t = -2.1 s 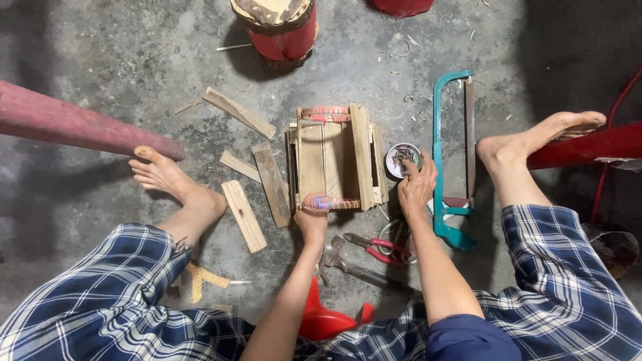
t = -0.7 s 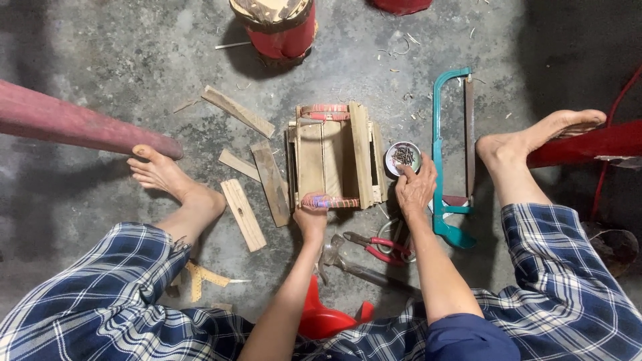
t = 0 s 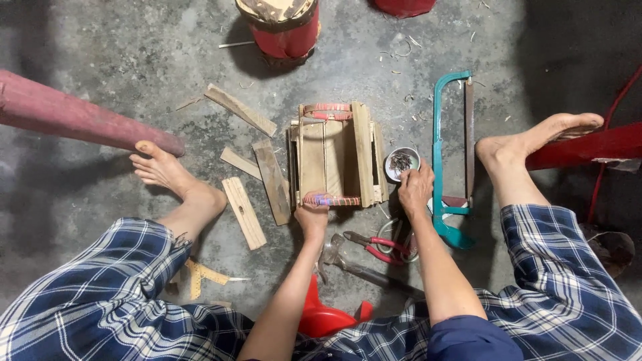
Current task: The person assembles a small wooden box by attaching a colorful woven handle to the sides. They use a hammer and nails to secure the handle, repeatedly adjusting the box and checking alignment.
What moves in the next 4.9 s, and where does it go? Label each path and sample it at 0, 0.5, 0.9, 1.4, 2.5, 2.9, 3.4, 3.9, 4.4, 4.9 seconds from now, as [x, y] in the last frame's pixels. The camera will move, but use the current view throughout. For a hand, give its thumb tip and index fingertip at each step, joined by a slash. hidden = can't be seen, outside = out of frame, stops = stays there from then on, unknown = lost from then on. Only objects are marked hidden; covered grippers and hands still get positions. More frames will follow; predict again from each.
left hand: [327, 201]/[323, 195] [327, 196]/[325, 193] [327, 195]/[327, 192] [329, 195]/[329, 193] [330, 195]/[331, 193] [332, 197]/[333, 195] [326, 192]/[327, 193] [329, 202]/[329, 201] [330, 205]/[333, 208] [334, 204]/[334, 209]
right hand: [402, 176]/[404, 179] [426, 175]/[424, 178] [389, 205]/[393, 197] [348, 210]/[351, 208] [351, 197]/[354, 202] [350, 198]/[354, 206] [339, 199]/[340, 208] [337, 198]/[340, 206] [337, 203]/[335, 194] [339, 208]/[339, 208]

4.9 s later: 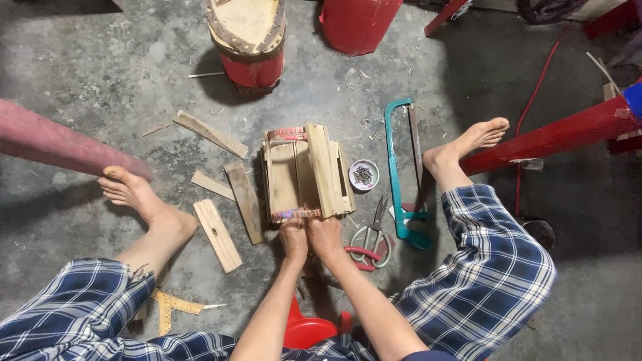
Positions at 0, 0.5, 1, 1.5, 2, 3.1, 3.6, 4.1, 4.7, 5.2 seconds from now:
small wooden box with colorful woven handles: [303, 173] [303, 174] [307, 166] stops
red-handled pliers: [360, 256] [360, 256] [360, 256] [343, 249] [339, 239] [319, 224] [318, 222] [320, 215] [316, 219] [321, 214]
left hand: [306, 217]/[307, 222] [306, 218]/[309, 224] [310, 210]/[310, 219] [309, 209]/[310, 217] [310, 207]/[310, 214] [310, 204]/[311, 212] [308, 206]/[311, 214] [310, 206]/[310, 215] [309, 208]/[309, 214] [308, 211]/[310, 208]
right hand: [312, 221]/[312, 221] [312, 221]/[314, 223] [359, 228]/[355, 218] [353, 267]/[358, 245] [344, 258]/[350, 234] [322, 236]/[332, 220] [322, 231]/[332, 220] [321, 228]/[334, 213] [321, 229]/[333, 221] [326, 230]/[337, 216]

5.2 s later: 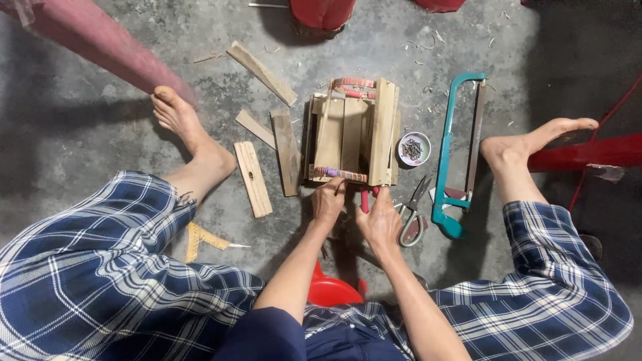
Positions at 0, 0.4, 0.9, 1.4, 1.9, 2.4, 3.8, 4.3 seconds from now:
left hand: [344, 184]/[346, 181] [345, 191]/[347, 177] [345, 195]/[349, 188] [342, 194]/[350, 178] [340, 193]/[347, 175] [339, 192]/[346, 175] [344, 179]/[344, 174] [330, 168]/[326, 165]
right hand: [362, 208]/[376, 196] [360, 211]/[375, 199] [360, 204]/[375, 193] [359, 202]/[376, 193] [358, 205]/[374, 198] [364, 207]/[379, 196] [366, 207]/[379, 177] [366, 205]/[380, 178]

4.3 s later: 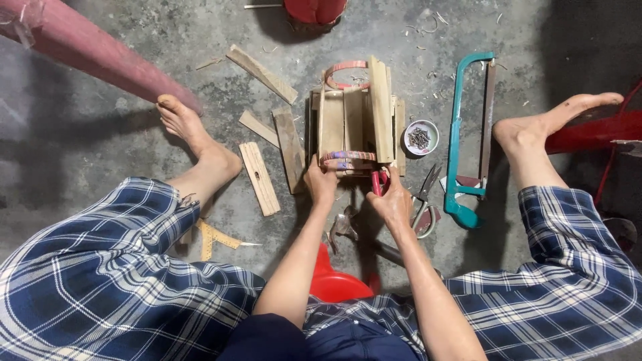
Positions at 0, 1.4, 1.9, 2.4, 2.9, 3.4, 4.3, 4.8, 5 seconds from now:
red-handled pliers: [379, 179] [381, 188] [385, 185] [383, 184] [379, 181] [366, 186] [358, 184] [382, 189] [399, 210]
left hand: [333, 161]/[329, 159] [332, 168]/[327, 158] [340, 174]/[337, 180] [352, 170]/[352, 166] [349, 173]/[348, 180] [352, 170]/[350, 177] [349, 173]/[348, 179] [349, 173]/[350, 183] [350, 174]/[351, 183]
right hand: [371, 196]/[384, 167] [370, 199]/[382, 176] [370, 199]/[384, 178] [369, 201]/[383, 177] [369, 202]/[382, 173] [364, 206]/[375, 187] [362, 202]/[372, 194] [377, 213]/[388, 201] [401, 236]/[407, 222]

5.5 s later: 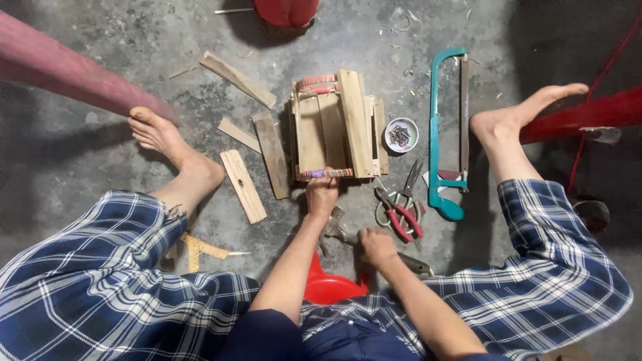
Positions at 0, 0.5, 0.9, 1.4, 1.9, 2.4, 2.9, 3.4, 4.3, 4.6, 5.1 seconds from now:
small wooden box with colorful woven handles: [333, 126] [335, 126] [337, 126] [340, 133] [338, 136] [340, 137] [338, 131] [347, 128] [355, 128] [349, 128] [354, 125]
metal claw hammer: [369, 247] [385, 228] [374, 196] [376, 192] [384, 191] [380, 194] [389, 221] stops
left hand: [337, 175]/[336, 186] [336, 175]/[335, 187] [336, 181]/[337, 187] [333, 186]/[336, 193] [338, 194]/[335, 200] [338, 190]/[335, 196] [336, 184]/[333, 193] [339, 180]/[338, 183] [331, 183]/[330, 181] [333, 178]/[333, 155] [331, 174]/[336, 150]
right hand: [363, 256]/[367, 235] [388, 239]/[384, 226] [367, 202]/[370, 191] [371, 199]/[376, 193] [374, 196]/[379, 190] [376, 201]/[377, 192] [391, 226]/[390, 218] [364, 218]/[376, 208] [374, 171]/[376, 163] stops

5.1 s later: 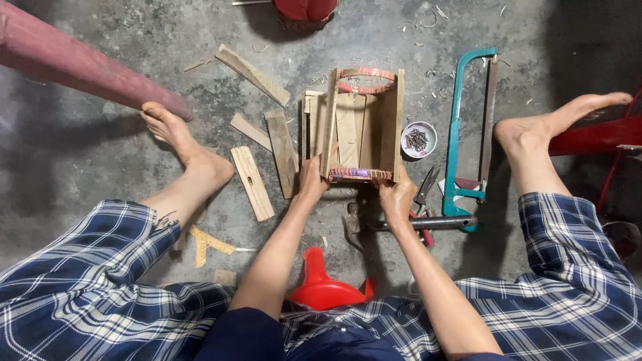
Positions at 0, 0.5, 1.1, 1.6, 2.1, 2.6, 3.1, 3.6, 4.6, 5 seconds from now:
small wooden box with colorful woven handles: [362, 125] [373, 124] [373, 126] [366, 125] [360, 126] [351, 133] stops
metal claw hammer: [395, 225] [395, 225] [395, 225] [395, 225] [395, 225] [395, 225] [395, 225] [396, 222] [386, 219] [384, 208]
left hand: [337, 175]/[343, 150] [346, 153]/[339, 144] [349, 153]/[343, 145] [318, 159]/[322, 155] [357, 178]/[353, 176] [350, 190]/[350, 195] [349, 187]/[353, 197] [351, 182]/[353, 187] [352, 181]/[352, 189] [344, 182]/[341, 174]
right hand: [380, 174]/[384, 169] [386, 172]/[387, 167] [386, 172]/[388, 169] [383, 171]/[386, 165] [381, 172]/[385, 168] [374, 174]/[378, 161] [376, 178]/[381, 161] [389, 236]/[386, 220] [371, 222]/[376, 214] [370, 210]/[376, 200]

